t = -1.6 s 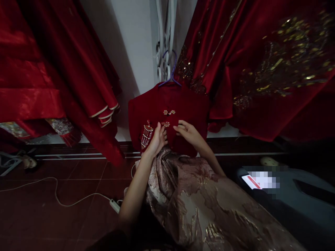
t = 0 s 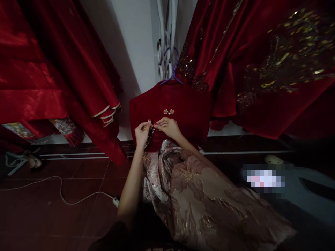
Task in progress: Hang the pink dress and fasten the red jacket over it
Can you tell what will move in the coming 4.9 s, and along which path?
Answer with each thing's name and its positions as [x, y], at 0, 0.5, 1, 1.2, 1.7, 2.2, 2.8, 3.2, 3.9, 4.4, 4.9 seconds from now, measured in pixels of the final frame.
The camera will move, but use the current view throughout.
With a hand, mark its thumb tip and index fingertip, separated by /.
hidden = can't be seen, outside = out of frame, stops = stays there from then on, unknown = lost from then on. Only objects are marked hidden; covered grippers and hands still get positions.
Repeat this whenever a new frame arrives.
pink brocade dress: [191, 194] [191, 194] [191, 194] [191, 194] [191, 194] [191, 194] [191, 194] [181, 189] [172, 177] [164, 177] [171, 190]
left hand: [151, 123]/[150, 124] [153, 125]/[151, 123] [152, 125]/[151, 122] [153, 126]/[151, 122] [153, 126]/[152, 123] [162, 144]/[157, 139] [168, 149]/[170, 142] [205, 243]/[214, 188] [205, 208]/[205, 208] [206, 221]/[208, 216] [163, 142]/[162, 143]
right hand: [154, 127]/[157, 125] [154, 124]/[157, 123] [154, 124]/[157, 123] [154, 123]/[157, 122] [155, 122]/[157, 122] [170, 139]/[170, 135] [172, 144]/[175, 141] [171, 143]/[170, 140] [162, 133]/[162, 130] [158, 132]/[159, 129] [170, 132]/[170, 132]

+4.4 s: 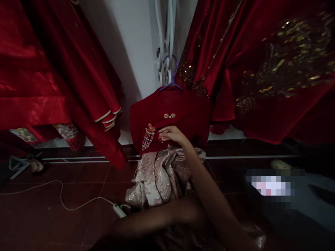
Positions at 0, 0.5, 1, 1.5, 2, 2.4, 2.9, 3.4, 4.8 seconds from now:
pink brocade dress: [165, 183] [171, 196] stops
left hand: [209, 230]/[211, 225] [163, 147]/[162, 147] [162, 144]/[159, 143] [156, 144]/[155, 144] [158, 145]/[157, 145] [161, 147]/[160, 144] [161, 148]/[160, 143] [163, 150]/[164, 148] [166, 149]/[165, 147]
right hand: [158, 136]/[159, 134] [170, 136]/[170, 137] [166, 143]/[167, 140] [165, 143]/[164, 140] [163, 145]/[163, 142] [164, 144]/[163, 142] [163, 145]/[162, 142] [164, 146]/[165, 142] [167, 146]/[167, 143]

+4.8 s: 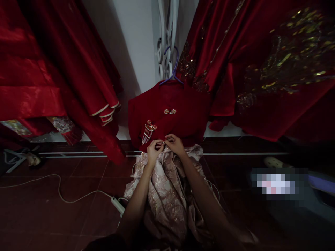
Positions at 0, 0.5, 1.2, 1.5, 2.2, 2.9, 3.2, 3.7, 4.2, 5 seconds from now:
left hand: [164, 145]/[163, 142] [163, 143]/[161, 143] [151, 126]/[153, 127] [154, 126]/[153, 124] [152, 126]/[154, 124] [151, 127]/[154, 123] [154, 126]/[155, 123] [167, 118]/[167, 116] [174, 113]/[174, 110] [173, 110]/[173, 112]
right hand: [166, 142]/[165, 138] [165, 142]/[165, 140] [167, 143]/[168, 140] [167, 144]/[168, 141] [167, 143]/[169, 141] [167, 143]/[169, 140] [167, 143]/[169, 140] [167, 142]/[169, 142] [167, 142]/[167, 142] [195, 125]/[194, 127]

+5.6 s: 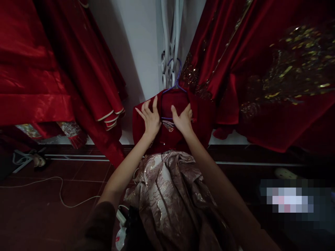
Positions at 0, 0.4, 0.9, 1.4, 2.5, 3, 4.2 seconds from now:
red jacket: [172, 122] [175, 108] hidden hidden [140, 141] stops
pink brocade dress: [172, 195] [172, 195] [174, 189] [175, 183] [171, 184] [174, 189] [174, 188]
left hand: [158, 114]/[156, 99] [139, 113]/[138, 105] unknown
right hand: [172, 107]/[186, 102] [198, 101]/[200, 110] unknown

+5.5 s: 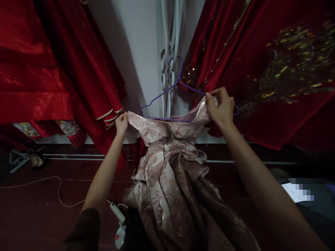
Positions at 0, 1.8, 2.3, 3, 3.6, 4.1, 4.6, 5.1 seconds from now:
red jacket: [139, 150] [139, 150] [140, 149] [128, 126] [146, 128] [146, 129] [148, 124] [157, 115]
pink brocade dress: [174, 181] [171, 182] [171, 181] [171, 179] [170, 193] stops

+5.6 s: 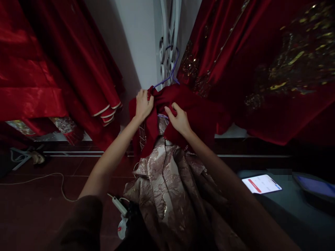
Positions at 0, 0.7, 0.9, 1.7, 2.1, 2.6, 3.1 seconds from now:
left hand: [155, 97]/[153, 97] [162, 124]/[161, 118] [162, 123]/[161, 121] [165, 124]/[165, 122] [165, 123]/[164, 123] [167, 123]/[166, 123] [168, 131]/[170, 121]
right hand: [168, 109]/[172, 114] [167, 124]/[172, 118] [171, 121]/[173, 116] [169, 121]/[169, 118] [168, 122]/[169, 117] [170, 123]/[170, 117] [169, 125]/[175, 114]

